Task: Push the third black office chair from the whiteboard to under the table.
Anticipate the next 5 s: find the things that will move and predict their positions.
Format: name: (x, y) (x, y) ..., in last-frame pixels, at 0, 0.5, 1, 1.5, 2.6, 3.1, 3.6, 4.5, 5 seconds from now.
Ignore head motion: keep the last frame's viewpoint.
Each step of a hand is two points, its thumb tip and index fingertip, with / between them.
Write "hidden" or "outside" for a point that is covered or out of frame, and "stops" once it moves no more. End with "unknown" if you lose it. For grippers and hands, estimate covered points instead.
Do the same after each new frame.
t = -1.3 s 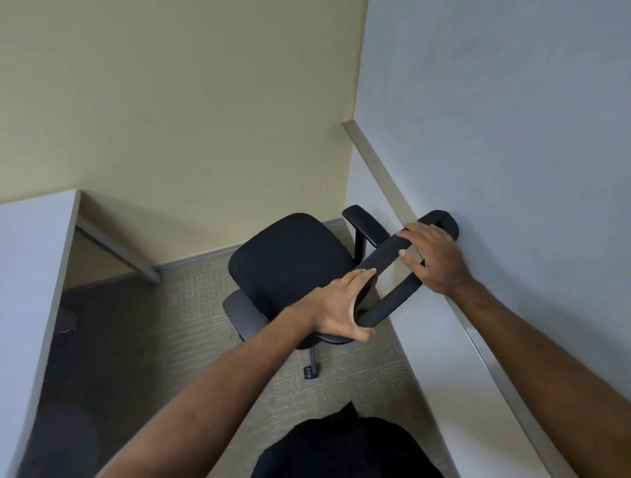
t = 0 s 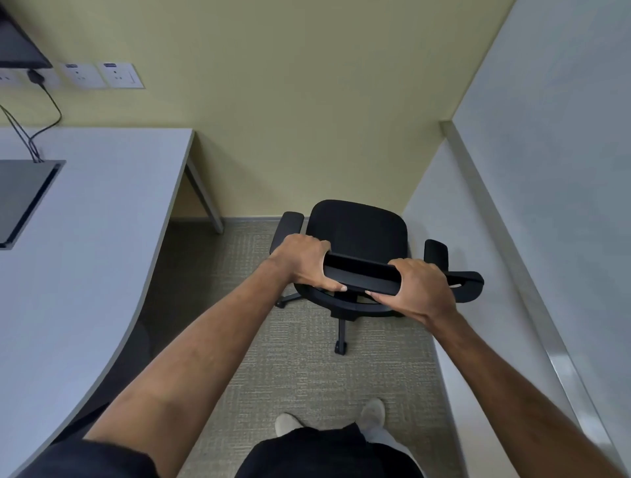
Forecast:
black office chair: (357, 261) (318, 263) (262, 270) (222, 269) (195, 194) (190, 167) (181, 159) stops
left hand: (345, 287)/(320, 259) (309, 291)/(279, 266) (271, 296)/(234, 284) (237, 290)/(201, 284) (210, 198)/(174, 208) (201, 166)/(170, 183) (186, 161)/(158, 177) stops
right hand: (370, 291)/(389, 269) (333, 290)/(350, 263) (293, 255)/(301, 247) (271, 214)/(277, 218) (205, 144)/(210, 153) (182, 118)/(197, 130) (170, 113)/(181, 126) (166, 108)/(174, 123) (169, 108)/(176, 123)

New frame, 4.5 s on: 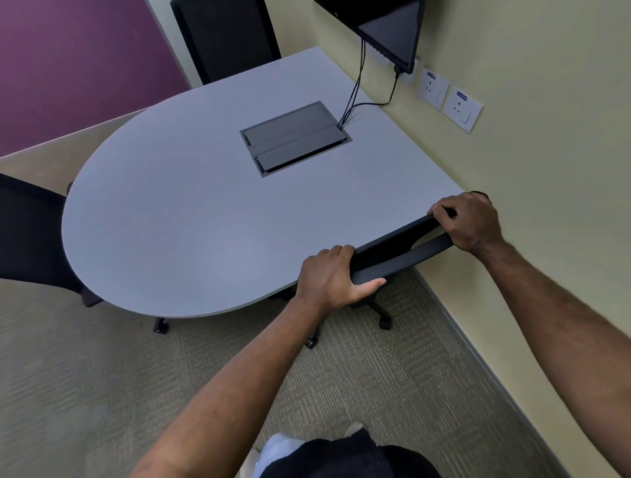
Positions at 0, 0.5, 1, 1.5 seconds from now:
right hand: (439, 202)/(433, 215) (442, 204)/(434, 217) (442, 204)/(434, 217) (419, 223)/(429, 216)

